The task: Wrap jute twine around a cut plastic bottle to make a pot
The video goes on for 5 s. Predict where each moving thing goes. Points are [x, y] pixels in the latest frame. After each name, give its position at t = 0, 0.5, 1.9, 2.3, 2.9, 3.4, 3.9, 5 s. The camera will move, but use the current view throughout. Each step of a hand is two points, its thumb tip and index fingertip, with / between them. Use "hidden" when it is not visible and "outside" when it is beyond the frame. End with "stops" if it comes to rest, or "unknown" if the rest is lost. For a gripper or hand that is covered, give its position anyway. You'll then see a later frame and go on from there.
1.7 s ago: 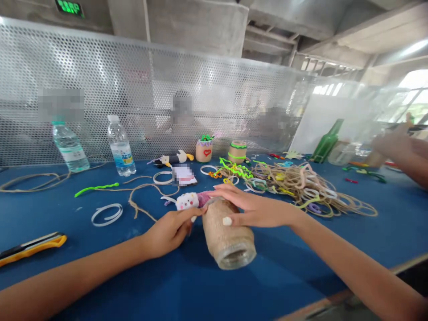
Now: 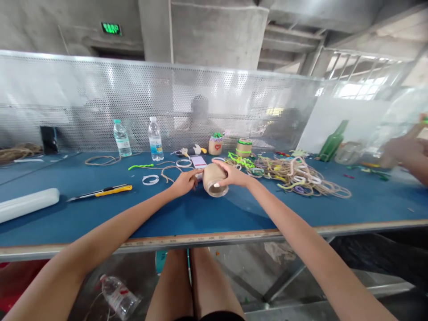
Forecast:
twine-wrapped plastic bottle: [215, 180] [202, 177] [212, 182] [212, 184] [213, 184] [214, 182] [215, 182] [213, 177]
jute twine strand: [165, 176] [163, 171] [164, 167] [165, 172] stops
left hand: [202, 179]/[203, 176] [191, 184]/[190, 182] [185, 173]/[196, 173] [191, 172]/[201, 165] [194, 171]/[204, 167] [196, 174]/[206, 168] [197, 174]/[206, 168] [201, 174]/[204, 168]
right hand: [214, 186]/[210, 161] [201, 195]/[203, 159] [212, 177]/[211, 159] [212, 182]/[209, 162] [216, 182]/[209, 162] [215, 176]/[211, 163] [217, 179]/[211, 161] [212, 177]/[215, 160]

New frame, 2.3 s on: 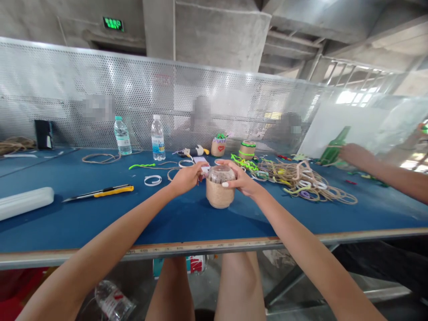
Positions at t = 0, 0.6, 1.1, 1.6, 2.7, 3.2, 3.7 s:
left hand: [197, 174]/[208, 167] [200, 173]/[210, 169] [202, 176]/[213, 170] stops

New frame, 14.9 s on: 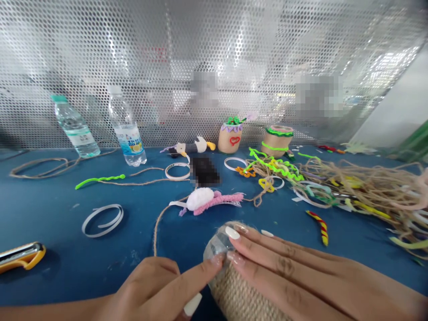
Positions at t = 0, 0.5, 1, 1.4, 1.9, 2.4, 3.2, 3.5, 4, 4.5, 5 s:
twine-wrapped plastic bottle: hidden hidden [282, 277] [294, 285] [251, 271] outside outside outside [216, 292] [244, 250] [237, 252]
jute twine strand: hidden hidden [161, 238] [160, 248] outside outside outside outside outside outside outside

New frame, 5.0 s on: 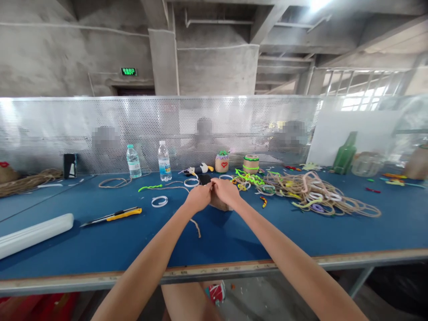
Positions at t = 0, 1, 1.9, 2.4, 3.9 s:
twine-wrapped plastic bottle: [220, 199] [222, 194] [223, 195] [220, 192] [221, 178]
jute twine strand: [197, 227] [197, 227] [199, 229] [197, 227] [196, 199]
left hand: [213, 193]/[211, 187] [210, 202]/[208, 195] [210, 206]/[208, 199] [208, 199]/[208, 191] [205, 178]/[204, 186]
right hand: [209, 186]/[211, 184] [214, 182]/[216, 181] [215, 195]/[213, 183] [216, 199]/[213, 177] [226, 174]/[223, 162]

